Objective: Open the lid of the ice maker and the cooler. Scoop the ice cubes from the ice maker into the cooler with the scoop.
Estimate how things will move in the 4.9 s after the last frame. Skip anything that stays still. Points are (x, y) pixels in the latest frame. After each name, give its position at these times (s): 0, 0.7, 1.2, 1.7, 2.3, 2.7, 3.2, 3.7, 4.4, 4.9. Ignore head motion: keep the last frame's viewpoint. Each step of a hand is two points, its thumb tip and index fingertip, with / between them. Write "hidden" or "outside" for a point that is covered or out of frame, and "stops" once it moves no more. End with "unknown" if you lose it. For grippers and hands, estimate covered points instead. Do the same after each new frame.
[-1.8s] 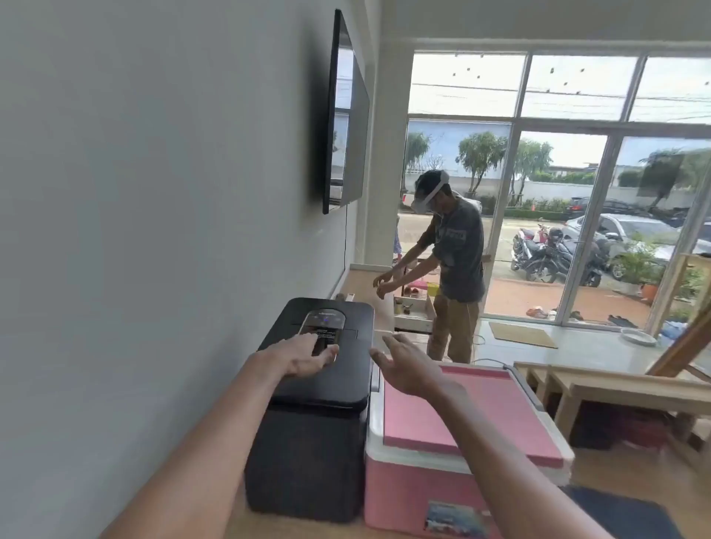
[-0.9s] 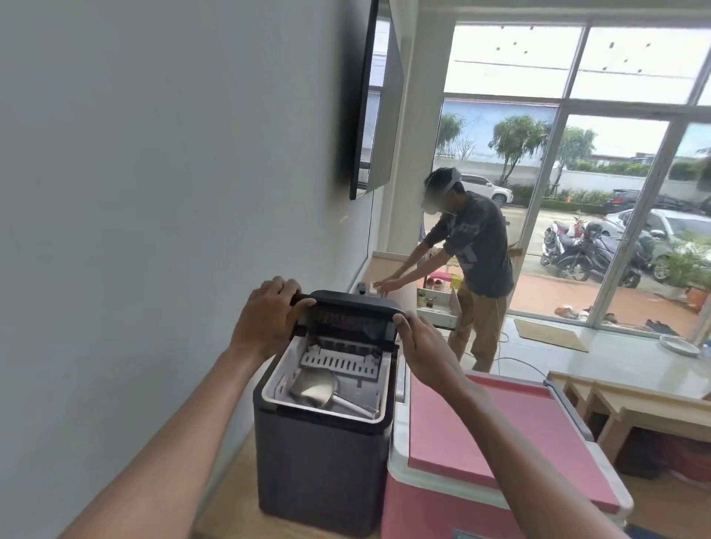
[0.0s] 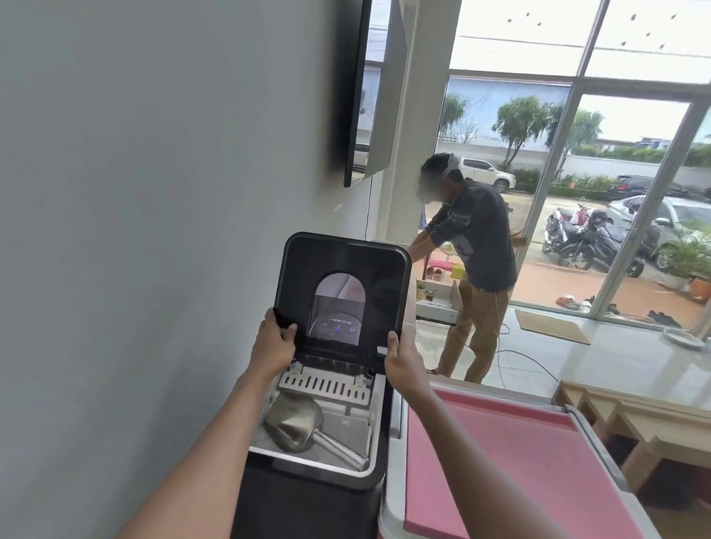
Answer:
pink and white cooler lid: (513, 472) (513, 472) (513, 476) (529, 401) (501, 346) (488, 342) (474, 361) (481, 364) (481, 371) (481, 371)
left hand: (292, 327)/(283, 316) (473, 466)/(452, 411) outside/(469, 476) (483, 375)/(453, 384) (443, 261)/(448, 281) (429, 278)/(427, 290) (434, 348)/(406, 345) (445, 376)/(414, 356) (322, 402)/(308, 379) (259, 390)/(262, 357)
right hand: (392, 334)/(389, 343) (511, 457)/(525, 431) outside/(571, 492) (617, 386)/(644, 432) (585, 278)/(568, 301) (580, 303)/(550, 317) (538, 365)/(542, 375) (525, 390)/(539, 378) (413, 401)/(418, 382) (308, 428)/(329, 417)

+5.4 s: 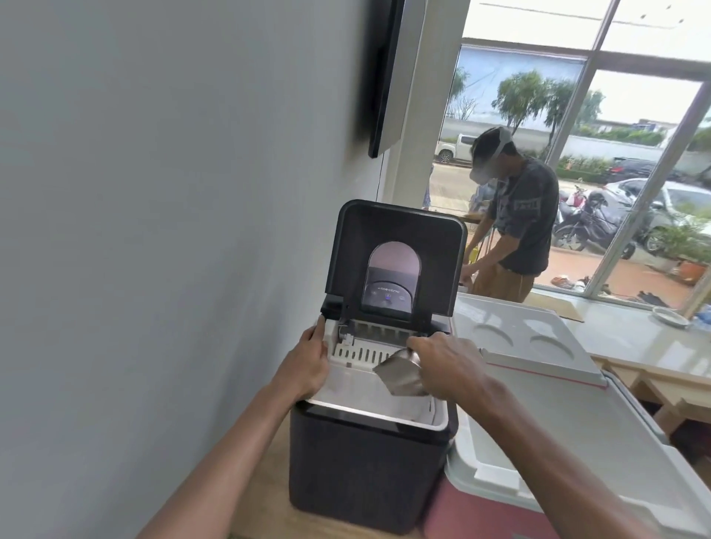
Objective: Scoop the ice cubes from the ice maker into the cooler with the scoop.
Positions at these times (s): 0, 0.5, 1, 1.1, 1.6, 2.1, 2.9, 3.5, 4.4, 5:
metal ice scoop: (403, 373) (402, 388) (385, 397) (382, 391) (381, 399) (368, 394) (365, 394) (392, 372) (519, 443) (480, 341)
scoopful of ice cubes: hidden hidden hidden hidden hidden (345, 397) (354, 387) (381, 361) hidden hidden
left hand: (325, 341)/(322, 312) (324, 339)/(322, 311) (322, 336)/(323, 310) (320, 337)/(323, 310) (319, 335)/(322, 311) (316, 334)/(322, 309) (310, 337)/(323, 310) (309, 340)/(321, 312) (318, 340)/(323, 319) (317, 338)/(321, 318)
right hand: (426, 362)/(415, 348) (426, 367)/(415, 359) (410, 390)/(407, 385) (407, 390)/(407, 388) (408, 397)/(409, 417) (395, 398)/(387, 402) (391, 394)/(391, 407) (417, 379)/(411, 394) (551, 447)/(546, 455) (504, 339)/(498, 327)

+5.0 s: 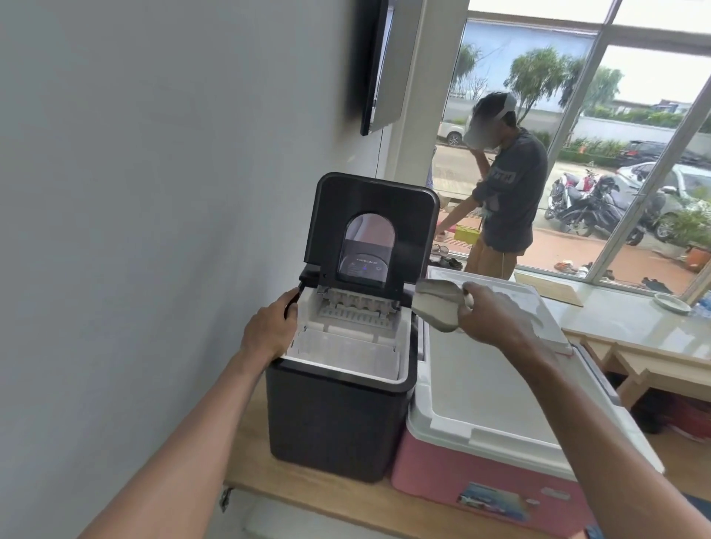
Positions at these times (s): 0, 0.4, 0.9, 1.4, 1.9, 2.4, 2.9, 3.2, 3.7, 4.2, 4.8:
metal ice scoop: (440, 304) (362, 340) (324, 357) (329, 355) (364, 334) (469, 347) (488, 385) (464, 325) (365, 351) (363, 363) (351, 362)
scoopful of ice cubes: hidden hidden (320, 360) (319, 352) (351, 323) (459, 341) hidden hidden hidden hidden hidden
left hand: (292, 303)/(298, 285) (292, 302)/(298, 286) (287, 301)/(296, 287) (270, 311)/(295, 286) (274, 306)/(291, 292) (295, 305)/(293, 293) (295, 310)/(291, 293) (294, 308)/(291, 291) (295, 308)/(293, 309) (296, 304)/(292, 314) (294, 302)/(293, 309)
right hand: (464, 303)/(461, 294) (388, 334)/(378, 323) (337, 359)/(337, 358) (352, 357)/(348, 369) (381, 342)/(377, 352) (489, 361)/(485, 368) (504, 401)/(504, 398) (485, 330)/(484, 321) (367, 344)/(369, 336) (373, 349)/(375, 349) (371, 365)/(371, 377)

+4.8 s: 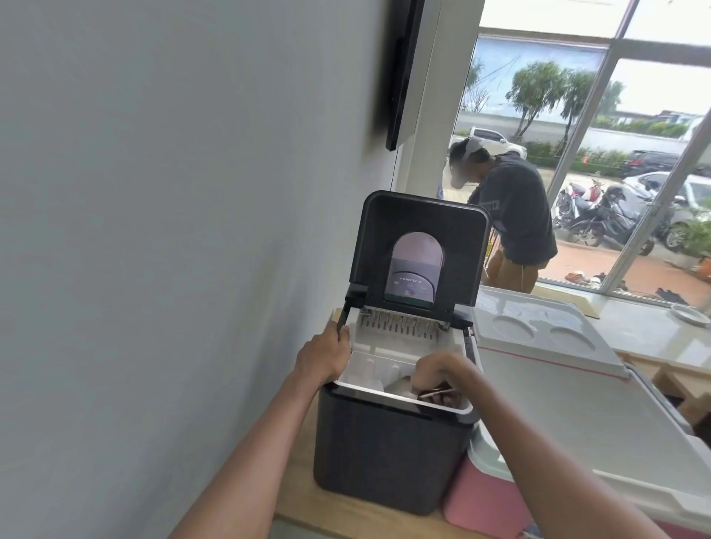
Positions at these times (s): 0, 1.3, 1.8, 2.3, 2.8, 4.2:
metal ice scoop: (407, 388) (384, 385) (389, 381) (402, 372) (450, 357) (484, 323)
scoopful of ice cubes: hidden (366, 380) (376, 375) (390, 361) (439, 347) hidden
left hand: (344, 324)/(339, 331) (334, 326)/(339, 340) (329, 326)/(336, 340) (329, 326)/(334, 338) (345, 327)/(339, 342) (350, 331)/(336, 340)
right hand: (427, 392)/(431, 405) (402, 393)/(403, 393) (417, 385)/(418, 393) (429, 381)/(426, 393) (479, 371)/(468, 376) (509, 331)/(508, 309)

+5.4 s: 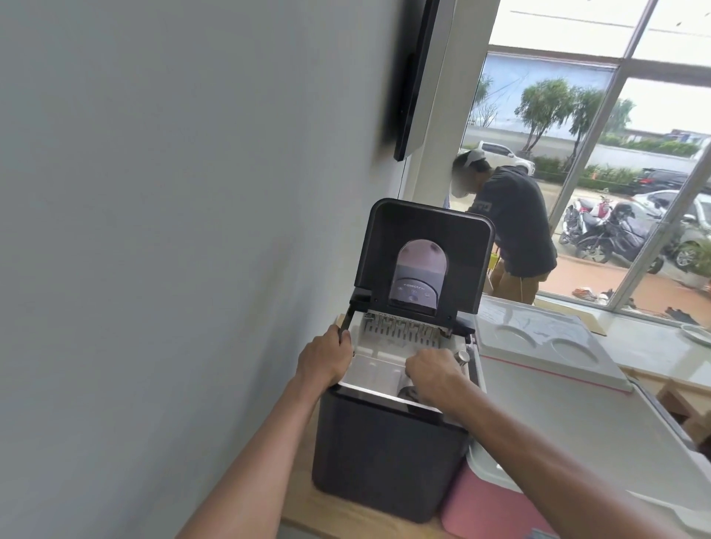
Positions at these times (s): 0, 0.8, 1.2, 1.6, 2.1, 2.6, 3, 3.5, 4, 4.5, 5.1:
metal ice scoop: (411, 391) (411, 391) (411, 395) (382, 381) (374, 383) (380, 386) (381, 385) (388, 378) (392, 377) (403, 374) (511, 370)
scoopful of ice cubes: hidden hidden hidden hidden hidden hidden hidden (372, 379) (376, 375) (389, 368) (495, 362)
right hand: (426, 376)/(422, 372) (427, 391)/(434, 405) (423, 392)/(428, 408) (407, 383)/(407, 387) (393, 387)/(388, 374) (392, 392)/(379, 377) (375, 386)/(388, 391) (413, 372)/(400, 384) (415, 375)/(402, 388) (428, 372)/(419, 382) (531, 373)/(522, 385)

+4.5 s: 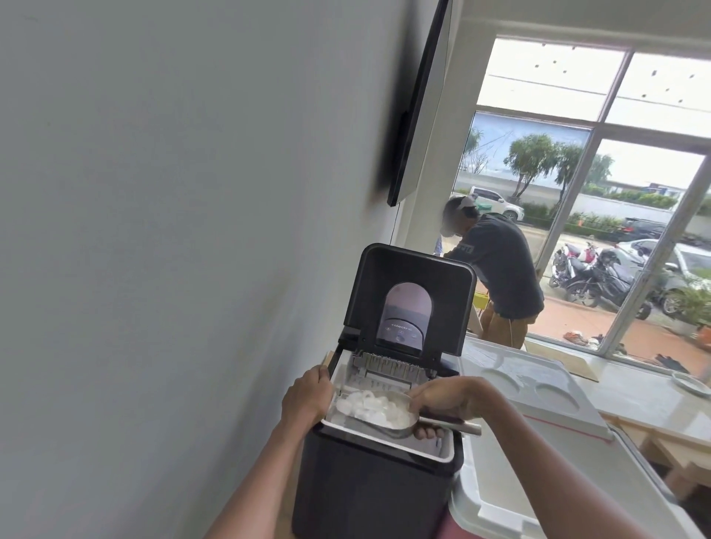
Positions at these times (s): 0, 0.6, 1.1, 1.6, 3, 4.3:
metal ice scoop: (387, 415) (492, 414) (553, 474) (426, 387) (398, 437) (365, 428)
scoopful of ice cubes: (373, 408) (477, 405) hidden hidden hidden hidden
right hand: (412, 413)/(403, 423) (511, 417)/(503, 429) (591, 475)/(586, 486) (443, 383)/(434, 359) (418, 433)/(421, 443) (382, 433)/(379, 434)

